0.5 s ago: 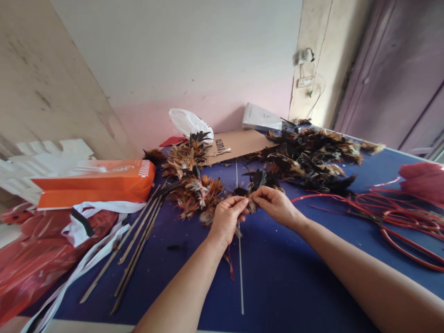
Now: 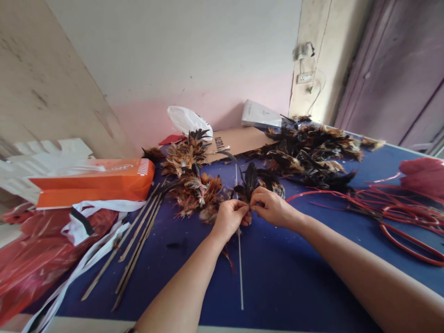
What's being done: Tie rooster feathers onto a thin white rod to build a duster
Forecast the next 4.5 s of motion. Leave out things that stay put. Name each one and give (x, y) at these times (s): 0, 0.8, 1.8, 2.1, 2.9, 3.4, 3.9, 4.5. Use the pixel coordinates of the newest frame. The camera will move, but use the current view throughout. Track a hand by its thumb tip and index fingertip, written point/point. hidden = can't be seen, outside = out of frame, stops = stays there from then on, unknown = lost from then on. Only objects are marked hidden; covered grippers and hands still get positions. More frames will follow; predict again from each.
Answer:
small bunch of black and grey feathers: (248, 191) (249, 190) (244, 196) (242, 194) (247, 213) (248, 212) (248, 211) (245, 203)
left hand: (250, 206)/(250, 209) (254, 211)/(254, 215) (251, 209)/(248, 210) (252, 214)/(249, 212) (248, 210)/(253, 212) (245, 207)/(250, 209) (245, 207)/(249, 208) (243, 201)/(242, 204)

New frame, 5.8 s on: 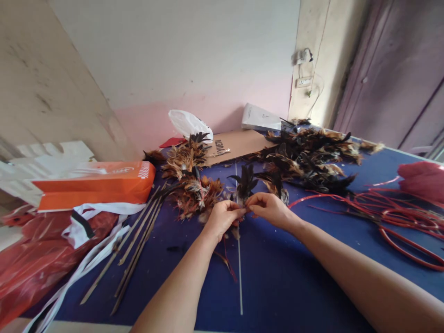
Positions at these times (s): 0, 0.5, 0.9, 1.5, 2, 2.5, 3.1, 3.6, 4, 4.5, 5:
small bunch of black and grey feathers: (243, 190) (200, 181) (210, 178) hidden hidden hidden hidden hidden hidden hidden hidden
bunch of brown and black rooster feathers: (275, 186) (275, 186) (275, 186) (274, 190) (262, 193) (255, 193) (242, 201) (239, 199) (243, 197) (241, 198) (237, 198)
left hand: (249, 208)/(241, 210) (204, 190)/(203, 189) (216, 190)/(218, 189) (239, 202)/(242, 203) (243, 205)/(247, 207) (252, 209)/(255, 212) (244, 205)/(244, 211) (245, 206)/(244, 207) (248, 207)/(247, 207) (245, 205)/(245, 205) (243, 204)/(242, 203)
right hand: (250, 207)/(249, 207) (245, 219)/(242, 221) (236, 247)/(232, 247) (287, 188)/(293, 194) (276, 196)/(279, 202) (263, 199)/(264, 201) (274, 194)/(270, 195) (252, 208)/(257, 220) (253, 202)/(255, 203) (255, 200)/(257, 201) (265, 192)/(268, 195)

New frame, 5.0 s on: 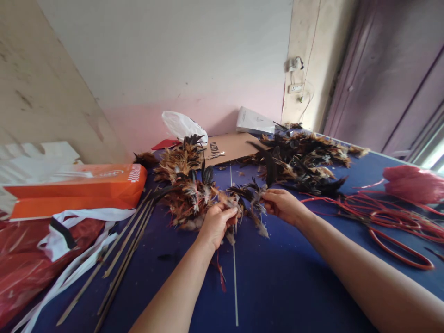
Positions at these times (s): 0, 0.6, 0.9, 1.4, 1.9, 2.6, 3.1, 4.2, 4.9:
left hand: (239, 209)/(237, 207) (240, 210)/(238, 201) (243, 211)/(242, 208) (246, 214)/(248, 210) (249, 216)/(249, 216) (240, 209)/(238, 208) (241, 209)/(241, 209) (253, 222)/(253, 226) (248, 215)/(248, 215)
right hand: (260, 196)/(263, 198) (280, 186)/(279, 184) (264, 186)/(265, 189) (246, 204)/(251, 209) (244, 209)/(248, 214) (246, 214)/(237, 210) (252, 199)/(255, 210) (246, 212)/(249, 218) (247, 202)/(245, 200)

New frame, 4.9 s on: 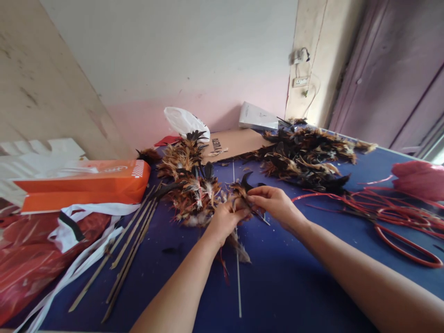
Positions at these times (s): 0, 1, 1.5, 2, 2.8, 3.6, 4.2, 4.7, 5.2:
bunch of brown and black rooster feathers: (238, 200) (220, 193) (213, 191) (234, 196) (231, 197) (229, 193) (230, 194) (222, 191) (224, 191)
left hand: (251, 210)/(251, 211) (235, 199)/(234, 197) (226, 195)/(226, 193) (248, 206)/(247, 206) (246, 205)/(245, 206) (244, 204)/(245, 206) (244, 199)/(244, 200) (237, 195)/(236, 196) (236, 196)/(235, 197)
right hand: (250, 198)/(248, 196) (248, 224)/(248, 224) (255, 230)/(256, 235) (249, 203)/(249, 207) (246, 202)/(248, 202) (245, 208)/(247, 211) (247, 205)/(246, 209) (251, 198)/(251, 201) (245, 207)/(248, 208)

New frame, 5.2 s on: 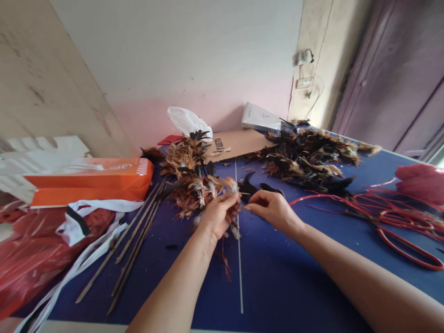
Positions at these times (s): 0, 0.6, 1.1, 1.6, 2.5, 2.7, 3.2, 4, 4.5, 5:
bunch of brown and black rooster feathers: (227, 190) (185, 177) (192, 178) (216, 187) (229, 189) (227, 189) (229, 190) (237, 193) (226, 190) (224, 190)
broad black feather: hidden hidden hidden hidden (268, 190) (268, 190) (270, 189) (240, 169) (219, 168) (219, 169)
left hand: (239, 195)/(238, 196) (196, 180)/(196, 179) (202, 181)/(202, 181) (231, 193)/(230, 193) (240, 199)/(239, 201) (238, 198)/(236, 200) (239, 199)/(237, 200) (249, 205)/(246, 205) (236, 197)/(237, 197) (238, 197)/(236, 198)
right hand: (248, 206)/(250, 206) (244, 226)/(245, 228) (236, 218)/(235, 217) (247, 195)/(246, 199) (260, 195)/(259, 196) (283, 193)/(283, 195) (283, 197)/(283, 200) (249, 194)/(251, 200) (270, 191)/(269, 194) (276, 200)/(274, 202)

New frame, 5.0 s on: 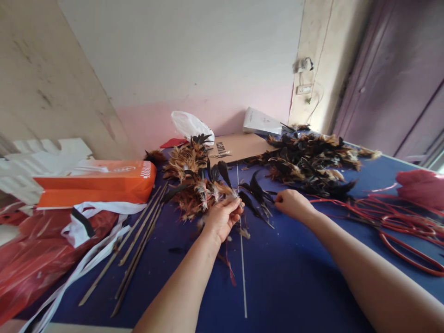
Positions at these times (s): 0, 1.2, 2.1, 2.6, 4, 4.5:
bunch of brown and black rooster feathers: (228, 193) (240, 197) (230, 192) (239, 194) (230, 191) (234, 194)
curved black feather: hidden hidden (276, 194) (236, 176) hidden hidden
slender black feather: hidden hidden (258, 195) hidden (259, 192) (248, 184)
left hand: (241, 201)/(239, 201) (249, 208)/(250, 207) (242, 201)/(242, 202) (249, 206)/(249, 205) (242, 201)/(243, 200) (245, 205)/(247, 204)
right hand: (278, 204)/(277, 206) (251, 205)/(253, 203) (289, 203)/(291, 205) (249, 200)/(251, 205) (271, 204)/(273, 209) (258, 199)/(261, 204)

